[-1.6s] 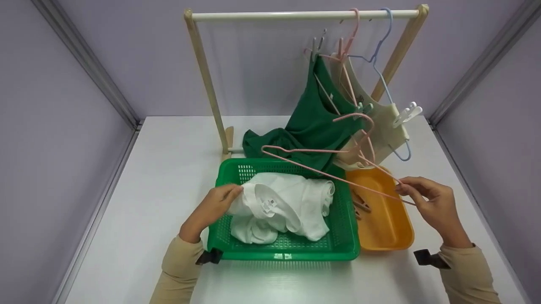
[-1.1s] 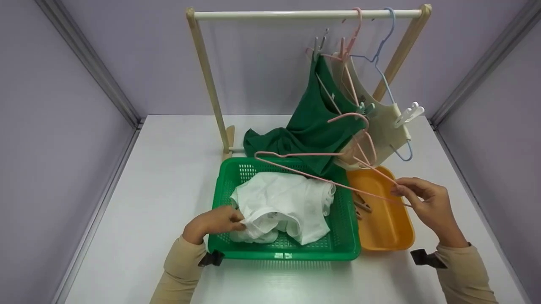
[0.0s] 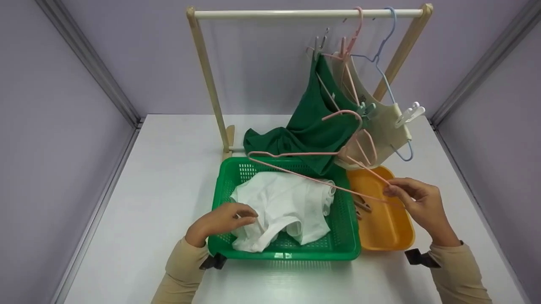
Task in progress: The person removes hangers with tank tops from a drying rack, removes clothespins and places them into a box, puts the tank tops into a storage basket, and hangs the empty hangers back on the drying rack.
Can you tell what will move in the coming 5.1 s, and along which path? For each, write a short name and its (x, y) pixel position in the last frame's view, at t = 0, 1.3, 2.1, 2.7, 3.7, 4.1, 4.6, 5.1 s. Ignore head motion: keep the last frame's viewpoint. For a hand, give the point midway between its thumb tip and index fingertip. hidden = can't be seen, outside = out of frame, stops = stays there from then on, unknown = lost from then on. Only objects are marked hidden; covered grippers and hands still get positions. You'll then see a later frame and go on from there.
pink wire hanger: (338, 163) (287, 130) (278, 80) (266, 76) (254, 88) (245, 90) (245, 92) (252, 92)
left hand: (257, 217) (266, 195) (271, 199) (272, 200) (273, 203) (275, 201) (282, 197) (281, 199)
right hand: (387, 186) (341, 153) (324, 106) (303, 98) (258, 128) (248, 143) (246, 159) (265, 169)

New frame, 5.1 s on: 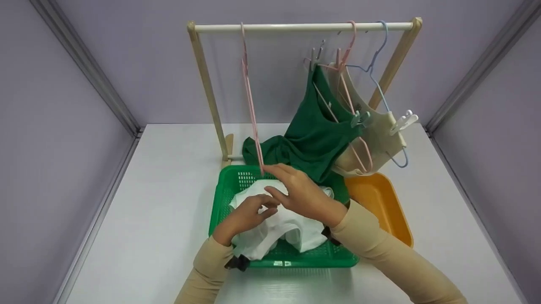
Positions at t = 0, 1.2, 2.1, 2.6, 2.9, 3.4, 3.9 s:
teal clothespin: (360, 118) (360, 118) (360, 118) (360, 118) (366, 117) (370, 116) (371, 116)
right hand: (264, 176) (352, 148) (356, 132) (357, 131) (363, 130) (368, 129) (367, 129)

